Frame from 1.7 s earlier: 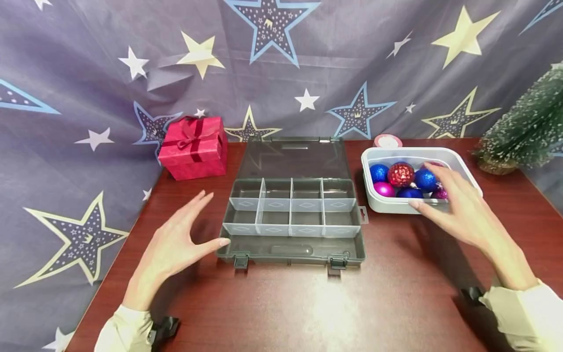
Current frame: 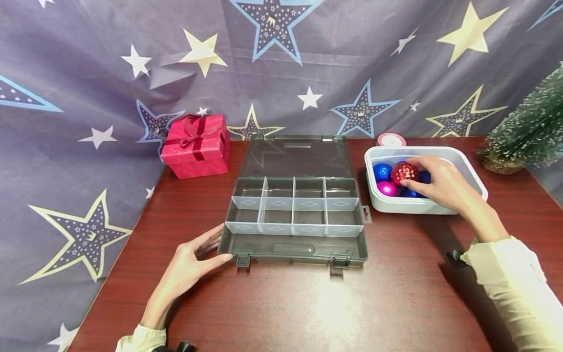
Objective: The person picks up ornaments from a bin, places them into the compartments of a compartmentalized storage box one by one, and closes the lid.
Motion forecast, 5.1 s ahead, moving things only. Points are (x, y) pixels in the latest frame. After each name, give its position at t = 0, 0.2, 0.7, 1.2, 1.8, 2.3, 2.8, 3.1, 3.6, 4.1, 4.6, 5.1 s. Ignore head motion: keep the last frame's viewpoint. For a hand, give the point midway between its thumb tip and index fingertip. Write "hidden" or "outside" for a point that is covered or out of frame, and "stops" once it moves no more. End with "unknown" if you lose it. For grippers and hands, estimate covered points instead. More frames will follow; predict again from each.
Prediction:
red patterned ornament: (405, 174) (404, 173) (398, 168) (379, 167) (354, 174) (342, 179) (338, 184) (338, 184) (342, 192) stops
right hand: (398, 174) (397, 173) (391, 169) (374, 167) (349, 173) (337, 177) (333, 181) (332, 182) (341, 178) (361, 172) (393, 170) (424, 175)

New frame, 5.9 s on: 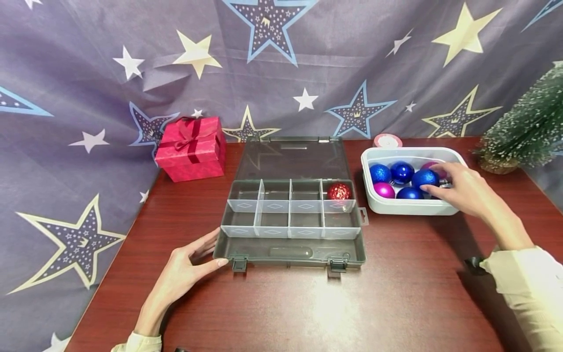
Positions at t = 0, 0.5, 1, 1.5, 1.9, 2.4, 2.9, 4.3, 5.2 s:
blue glitter ornament: (426, 181) (424, 179) (413, 175) (405, 174) (391, 172) (374, 168) (351, 169) (305, 185) (308, 194)
right hand: (417, 178) (418, 176) (410, 174) (400, 174) (388, 171) (370, 167) (348, 168) (302, 179) (327, 175)

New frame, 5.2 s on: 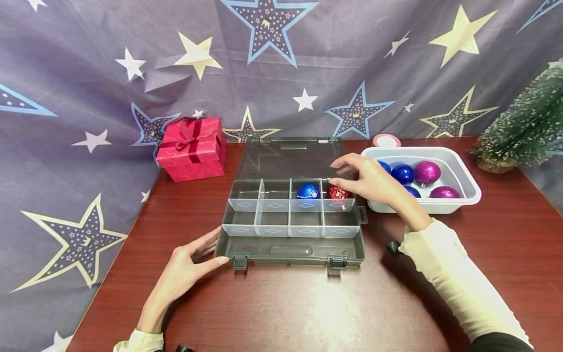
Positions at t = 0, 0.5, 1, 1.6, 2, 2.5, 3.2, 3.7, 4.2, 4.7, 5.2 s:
shiny dark blue ornament: (403, 174) (403, 174) (403, 174) (403, 174) (400, 171) (399, 171) (399, 165) (383, 162) (361, 164) (337, 165) (313, 168)
right hand: (326, 174) (359, 167) (394, 164) (397, 169) (395, 169) (394, 168) (394, 164) (380, 163) (358, 164) (334, 166) (310, 169)

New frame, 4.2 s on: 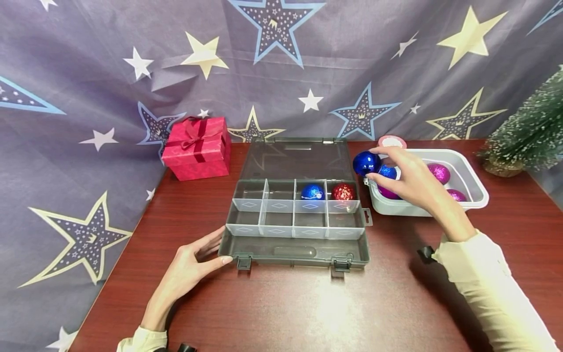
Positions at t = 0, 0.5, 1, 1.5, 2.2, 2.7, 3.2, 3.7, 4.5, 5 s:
shiny dark blue ornament: (367, 165) (343, 166) (319, 168) (302, 171) (288, 174) (281, 194) stops
right hand: (363, 166) (339, 167) (315, 169) (298, 172) (283, 174) (287, 171) (323, 163) (370, 162) (383, 170) (379, 171)

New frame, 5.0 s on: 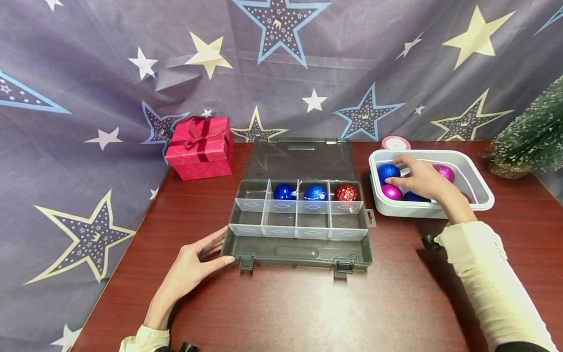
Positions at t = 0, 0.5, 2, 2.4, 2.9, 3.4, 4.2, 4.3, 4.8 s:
blue glitter ornament: (388, 174) (389, 174) (353, 166) (333, 168) (312, 170) (299, 170) (265, 177) (263, 177) (256, 193)
right hand: (383, 172) (383, 170) (350, 166) (329, 167) (308, 169) (295, 169) (259, 176) (257, 176) (262, 175)

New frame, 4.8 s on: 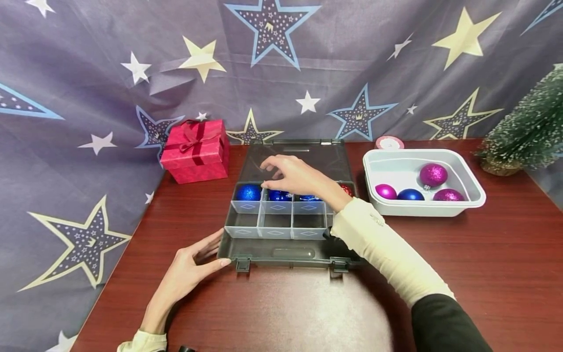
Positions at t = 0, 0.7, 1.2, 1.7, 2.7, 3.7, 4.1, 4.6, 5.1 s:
magenta glitter ornament: (433, 175) (433, 175) (433, 175) (433, 175) (432, 175) (423, 175) (417, 175) (404, 171) (381, 177)
right hand: (257, 177) (300, 172) (349, 169) (404, 172) (428, 171) (415, 172) (410, 170) (398, 169) (375, 175)

